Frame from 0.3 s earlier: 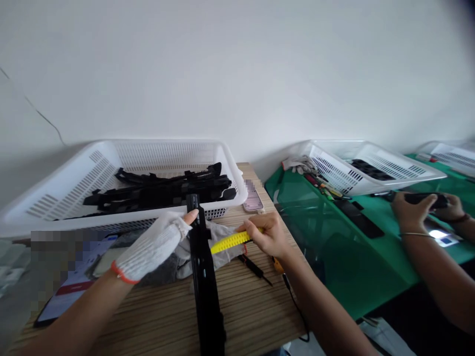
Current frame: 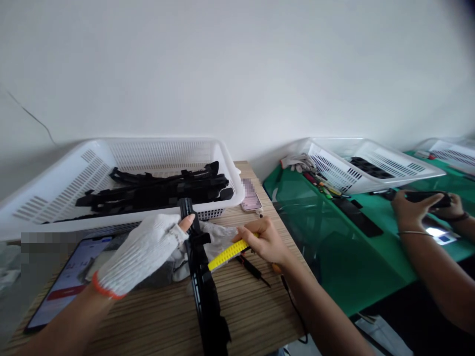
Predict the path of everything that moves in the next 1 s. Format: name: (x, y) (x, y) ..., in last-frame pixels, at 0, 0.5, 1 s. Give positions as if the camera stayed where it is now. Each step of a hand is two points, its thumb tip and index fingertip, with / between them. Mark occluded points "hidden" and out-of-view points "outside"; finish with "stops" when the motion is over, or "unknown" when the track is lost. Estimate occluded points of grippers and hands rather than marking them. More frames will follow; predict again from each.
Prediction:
long black plastic trim piece: (204, 282) (184, 267) (186, 269)
yellow utility knife: (231, 253) (228, 238) (230, 244)
left hand: (193, 217)/(168, 239) (168, 198)/(151, 222) (174, 200)/(151, 223)
right hand: (239, 225)/(234, 244) (228, 246)/(227, 234) (251, 187)/(256, 184)

